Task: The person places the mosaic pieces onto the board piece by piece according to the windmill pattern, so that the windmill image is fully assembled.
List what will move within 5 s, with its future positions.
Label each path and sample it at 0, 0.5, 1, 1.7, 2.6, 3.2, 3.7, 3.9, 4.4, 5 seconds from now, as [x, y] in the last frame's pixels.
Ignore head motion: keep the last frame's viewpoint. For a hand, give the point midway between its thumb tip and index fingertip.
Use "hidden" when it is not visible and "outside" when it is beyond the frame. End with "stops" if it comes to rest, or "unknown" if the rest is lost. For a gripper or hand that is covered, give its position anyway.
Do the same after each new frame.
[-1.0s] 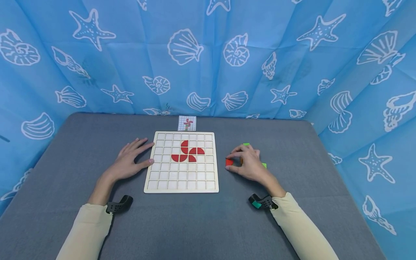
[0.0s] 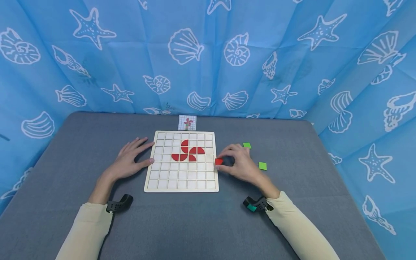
red quarter-circle tile: [219, 162] [204, 164] [196, 164] [193, 165] stops
right hand: [222, 164] [208, 167] [200, 167] [196, 167] [196, 168] [195, 167] [196, 168] [198, 167] [209, 165] [225, 163]

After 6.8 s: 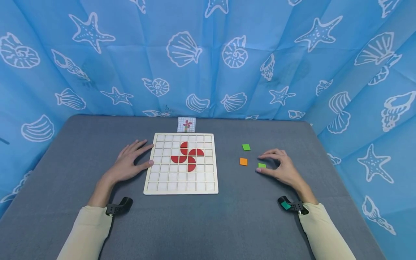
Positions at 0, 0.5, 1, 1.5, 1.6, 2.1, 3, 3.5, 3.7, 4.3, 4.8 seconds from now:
green square tile: [262, 166] [262, 166] [262, 166] [262, 166] [262, 166] [263, 161] [254, 160] [241, 158] [236, 158] [220, 156] [206, 157]
right hand: [264, 164] [266, 166] [267, 167] [267, 168] [267, 168] [268, 164] [259, 162] [245, 161] [240, 161] [225, 159] [210, 159]

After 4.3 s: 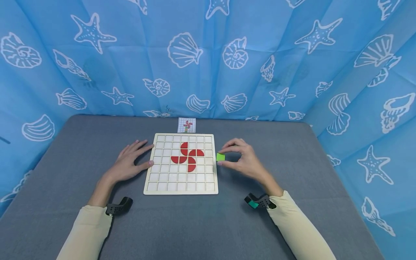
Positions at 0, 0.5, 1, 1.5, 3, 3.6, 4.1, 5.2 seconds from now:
green square tile: [220, 157] [207, 157] [192, 160] [183, 164] [182, 168] stops
right hand: [225, 160] [210, 160] [195, 163] [187, 166] [186, 170] [192, 169] [207, 166] [240, 158]

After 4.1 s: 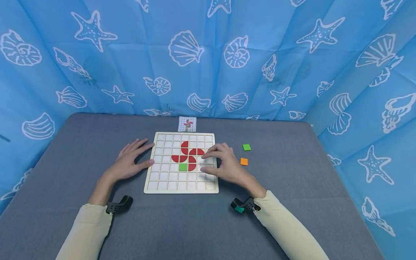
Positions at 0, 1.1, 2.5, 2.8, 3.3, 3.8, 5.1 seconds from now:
orange square tile: [244, 161] [244, 161] [244, 161] [244, 161] [244, 161] [243, 159] [218, 163]
right hand: [208, 166] [241, 157] [249, 160] [249, 162] [249, 162] [247, 161] [222, 165]

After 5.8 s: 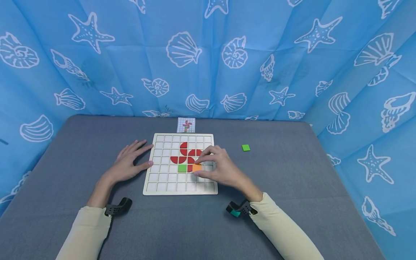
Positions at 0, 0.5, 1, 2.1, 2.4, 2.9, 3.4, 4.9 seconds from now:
orange square tile: [197, 168] [185, 172] [182, 175] stops
right hand: [201, 171] [190, 176] [186, 178] [185, 179] [186, 178] [196, 173] [208, 163] [250, 144]

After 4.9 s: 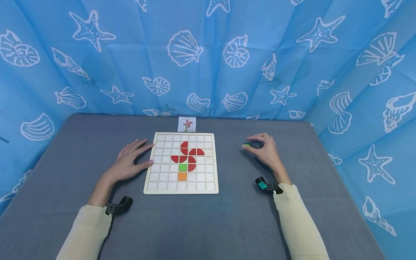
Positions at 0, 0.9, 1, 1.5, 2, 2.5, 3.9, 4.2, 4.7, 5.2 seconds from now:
green square tile: [246, 145] [247, 147] [247, 147] [247, 147] [247, 147] [246, 148] [224, 151] [212, 161] [191, 178] [182, 185]
right hand: [251, 144] [251, 147] [251, 147] [251, 147] [251, 148] [253, 148] [229, 153] [217, 163] [197, 181] [187, 188]

